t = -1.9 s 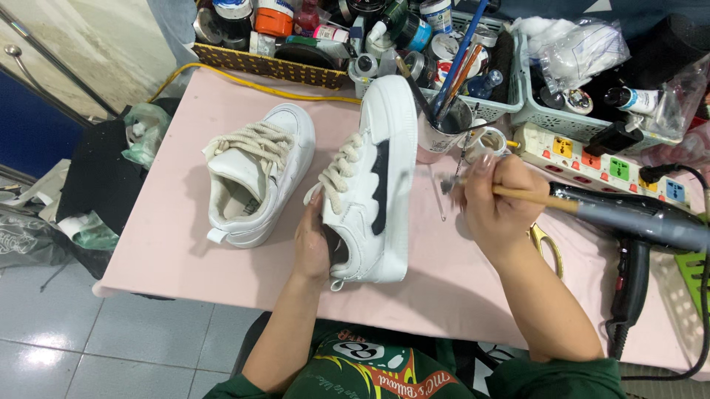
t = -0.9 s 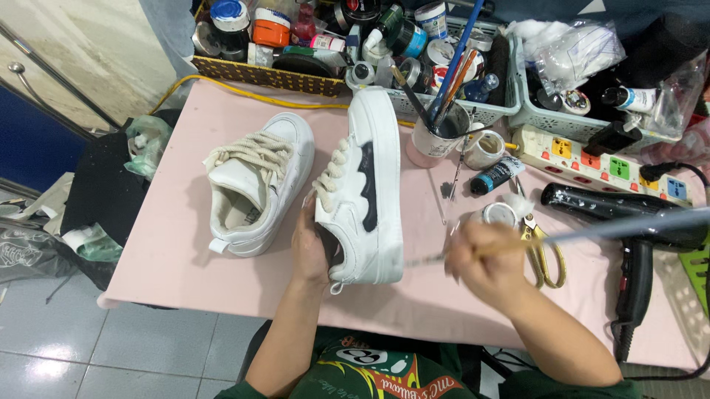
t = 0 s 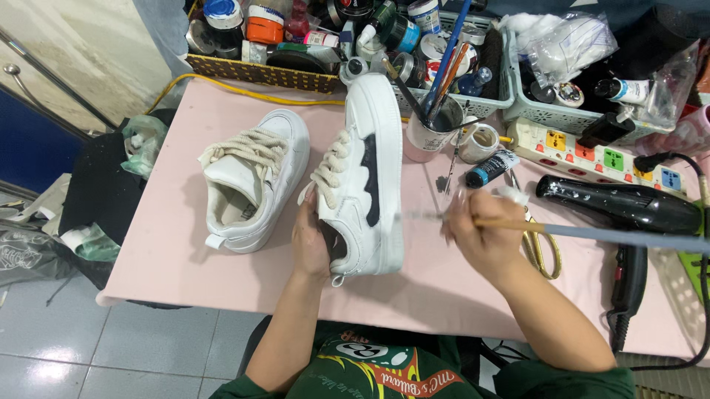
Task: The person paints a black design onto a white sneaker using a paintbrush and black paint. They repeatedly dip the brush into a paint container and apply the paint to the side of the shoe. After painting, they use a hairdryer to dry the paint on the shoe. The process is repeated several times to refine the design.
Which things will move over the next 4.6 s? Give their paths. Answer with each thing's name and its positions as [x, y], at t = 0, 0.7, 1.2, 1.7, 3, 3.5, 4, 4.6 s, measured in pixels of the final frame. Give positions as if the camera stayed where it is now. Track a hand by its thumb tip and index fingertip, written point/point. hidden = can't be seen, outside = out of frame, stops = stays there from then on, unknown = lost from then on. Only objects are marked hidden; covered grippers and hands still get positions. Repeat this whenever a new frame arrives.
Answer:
long wooden paintbrush with blue end: [538, 227] [543, 211] [530, 282] [543, 285] [493, 320] [519, 313] [476, 312] [520, 265]
left hand: [307, 197]/[327, 179] [311, 200]/[333, 182] [295, 198]/[321, 178] [291, 192]/[321, 170] [303, 198]/[322, 178] [309, 202]/[330, 182] [307, 199]/[332, 181] [298, 199]/[317, 178]
right hand: [458, 199]/[469, 226] [474, 169]/[485, 205] [472, 234]/[478, 251] [531, 258]/[533, 249] [435, 271]/[459, 287] [481, 276]/[480, 269] [435, 261]/[449, 270] [473, 224]/[473, 248]

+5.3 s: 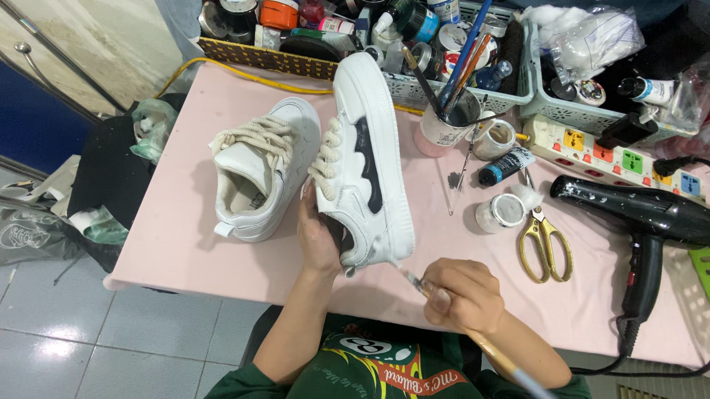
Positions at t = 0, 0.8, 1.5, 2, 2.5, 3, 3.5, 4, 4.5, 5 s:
white sneaker with black side design: [364, 164] [361, 161] [362, 170] [365, 177] [365, 182] [383, 192] [414, 204] [403, 199] stops
long wooden paintbrush with blue end: [477, 338] [475, 335] [633, 288] [526, 191] [490, 177] [484, 173] stops
black hair dryer: [645, 212] [645, 212] [645, 212] [645, 212] [645, 212] [647, 210] [672, 212] [669, 274] [650, 291] [655, 258]
left hand: [307, 192]/[324, 170] [306, 191]/[326, 168] [308, 190]/[333, 169] [305, 201]/[324, 179] [308, 201]/[329, 179] [320, 206]/[341, 187] [361, 199]/[384, 187] [351, 192]/[378, 182] [350, 191]/[376, 178] [347, 191]/[372, 177]
right hand: [440, 275]/[453, 292] [427, 274]/[441, 287] [591, 246]/[594, 238] [515, 166]/[518, 146] [509, 165]/[489, 146] [619, 250]/[678, 254] [642, 270]/[664, 263] [654, 296]/[702, 289] [628, 292]/[682, 269] [642, 277]/[679, 263]

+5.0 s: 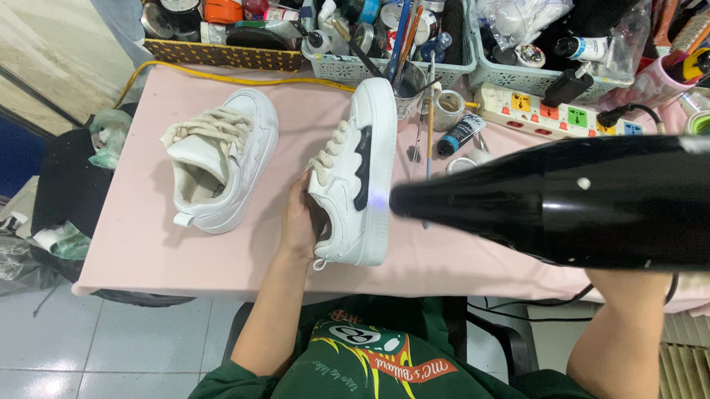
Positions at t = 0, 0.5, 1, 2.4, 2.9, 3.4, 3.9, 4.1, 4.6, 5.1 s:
black hair dryer: [593, 202] [590, 199] [601, 212] [604, 203] [600, 209] [586, 200] [579, 220] [579, 223] [594, 206] [584, 236]
right hand: [583, 220]/[610, 201] [578, 218]/[598, 196] [587, 222]/[617, 198] [574, 212]/[628, 180] [582, 212]/[629, 188] [571, 215]/[603, 199] [556, 213]/[590, 194] [575, 215]/[608, 199] [590, 226]/[613, 215] [582, 211]/[630, 190]

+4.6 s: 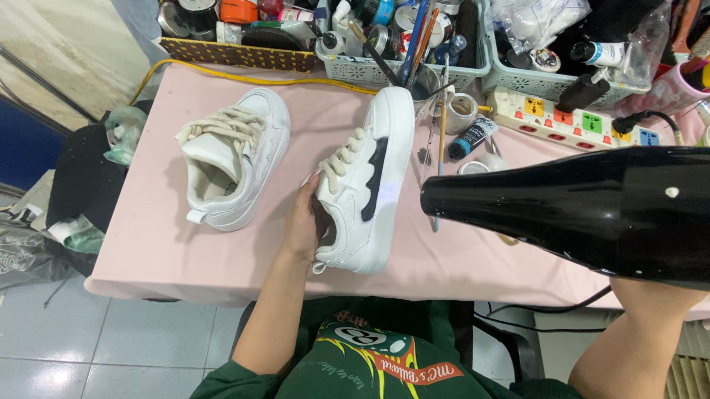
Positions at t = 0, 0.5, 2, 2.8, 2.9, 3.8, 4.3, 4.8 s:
white sneaker with black side design: [364, 183] [364, 183] [368, 185] [369, 190] [369, 192] [376, 199] stops
black hair dryer: [610, 213] [600, 243] [611, 210] [607, 240] [607, 240] [602, 252] [591, 256] [610, 232]
left hand: [314, 178]/[338, 164] [312, 179]/[337, 168] [317, 178]/[342, 169] [317, 174]/[341, 165] [319, 172]/[346, 165] [328, 170]/[353, 171] stops
right hand: [605, 232]/[630, 222] [598, 217]/[649, 197] [602, 224]/[645, 211] [589, 240]/[654, 215] [589, 238]/[650, 216] [588, 243]/[643, 222] [578, 237]/[625, 218] [573, 250]/[616, 230]

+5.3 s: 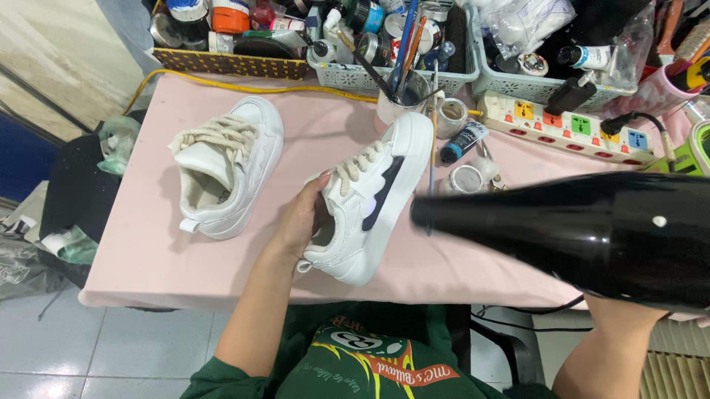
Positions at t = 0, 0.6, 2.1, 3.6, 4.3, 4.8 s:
white sneaker with black side design: [369, 199] [366, 194] [365, 180] [325, 176] stops
long wooden paintbrush with blue end: [434, 146] [434, 146] [511, 158] [600, 195] [632, 221] [624, 233]
black hair dryer: [605, 236] [658, 150] [597, 167] stops
left hand: [324, 176]/[348, 177] [316, 186]/[339, 180] [315, 190]/[338, 178] [400, 203]/[383, 170] [466, 197]/[449, 138] [463, 206]/[449, 137]
right hand: [587, 242]/[636, 223] [622, 201]/[650, 200] [533, 175]/[515, 154] [533, 190]/[530, 192] [579, 213]/[570, 209] [597, 239]/[596, 237]

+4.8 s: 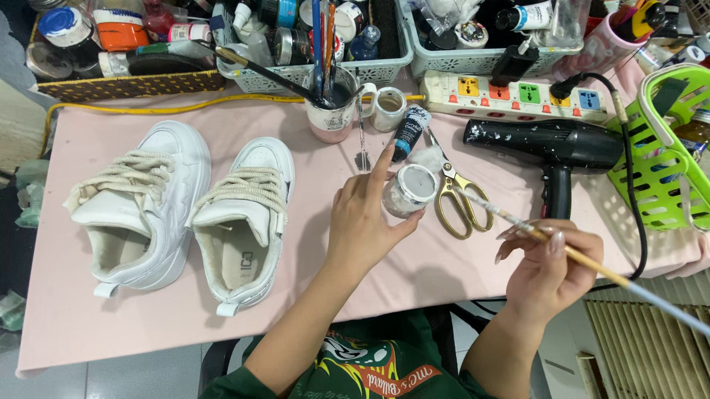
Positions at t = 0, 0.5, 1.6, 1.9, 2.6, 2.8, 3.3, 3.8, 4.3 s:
long wooden paintbrush with blue end: [577, 256] [518, 289] [517, 290] [543, 284] [544, 224] [535, 225] [532, 235] [511, 236] [516, 233]
small white paint jar: [409, 190] [405, 191] [399, 192] [397, 192] [403, 194] [397, 197] [385, 210] stops
left hand: [417, 216]/[388, 146] [415, 216]/[388, 144] [408, 214]/[379, 148] [405, 215]/[376, 150] [408, 216]/[386, 156] [406, 220]/[372, 155] [287, 224]/[299, 202] [292, 227]/[269, 228] [212, 233]/[232, 217]
right hand: [559, 239]/[558, 236] [476, 251]/[490, 251] [465, 246]/[482, 249] [487, 238]/[499, 242] [530, 208]/[521, 218] [531, 210]/[515, 223] [529, 223]/[514, 224] [487, 221]/[481, 216] [488, 224]/[485, 225]

